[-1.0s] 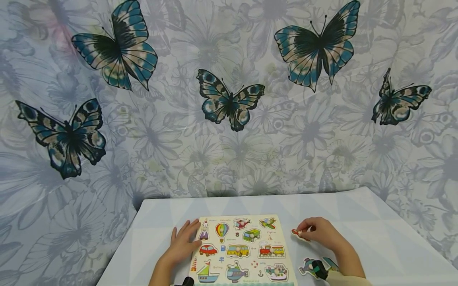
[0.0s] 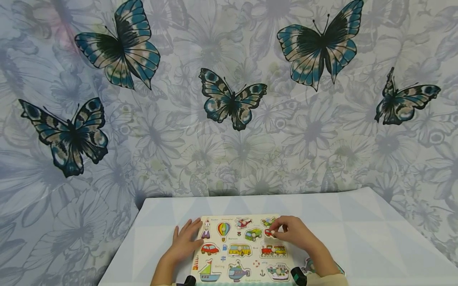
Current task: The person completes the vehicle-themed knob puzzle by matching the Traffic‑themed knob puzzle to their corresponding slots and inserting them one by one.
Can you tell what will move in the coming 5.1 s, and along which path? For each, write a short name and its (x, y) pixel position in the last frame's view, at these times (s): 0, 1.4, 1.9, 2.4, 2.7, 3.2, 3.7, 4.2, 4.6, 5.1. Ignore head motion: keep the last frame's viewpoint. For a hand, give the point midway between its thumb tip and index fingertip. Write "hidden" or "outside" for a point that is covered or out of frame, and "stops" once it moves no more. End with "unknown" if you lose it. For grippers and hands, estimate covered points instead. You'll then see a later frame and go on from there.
red car puzzle piece: (272, 234) (213, 249) stops
right hand: (271, 234) (212, 248) (207, 251) (208, 251) (208, 251) (207, 251) (207, 251) (216, 238) (242, 239) (274, 246)

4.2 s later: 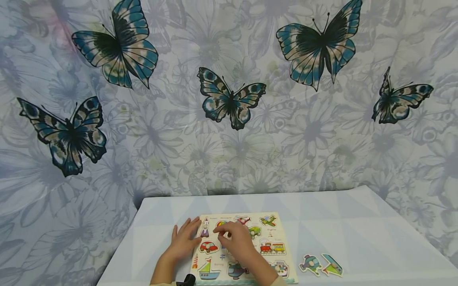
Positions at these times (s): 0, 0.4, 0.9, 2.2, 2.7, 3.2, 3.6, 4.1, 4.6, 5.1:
blue submarine puzzle piece: (311, 263) (311, 263) hidden (310, 263) (310, 262) (310, 262) (309, 261) (306, 260) (295, 257) (275, 258)
right hand: (215, 236) (240, 238) (272, 245) (309, 264) (308, 265) (308, 266) (308, 263) (305, 261) (296, 259) (276, 257)

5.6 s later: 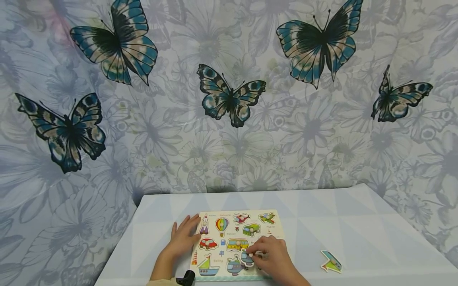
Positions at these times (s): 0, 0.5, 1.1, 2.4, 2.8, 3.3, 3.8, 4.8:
blue submarine puzzle piece: (248, 257) (236, 265) stops
right hand: (248, 258) (236, 264) (233, 267) (255, 248) (275, 239) (296, 238) (318, 248) (334, 265)

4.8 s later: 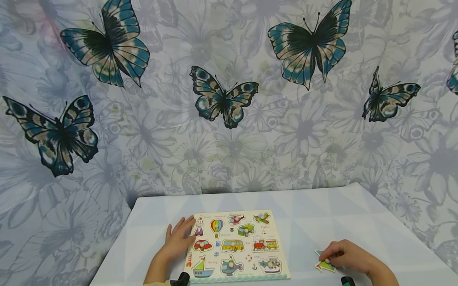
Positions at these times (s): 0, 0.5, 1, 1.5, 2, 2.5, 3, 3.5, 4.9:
green sailboat puzzle piece: (326, 262) (323, 261) (313, 249) (301, 243) (285, 242) (270, 244) (241, 247) (216, 260) (201, 269)
right hand: (326, 263) (326, 262) (316, 251) (303, 246) (286, 243) (270, 244) (239, 249) (213, 261) (197, 273)

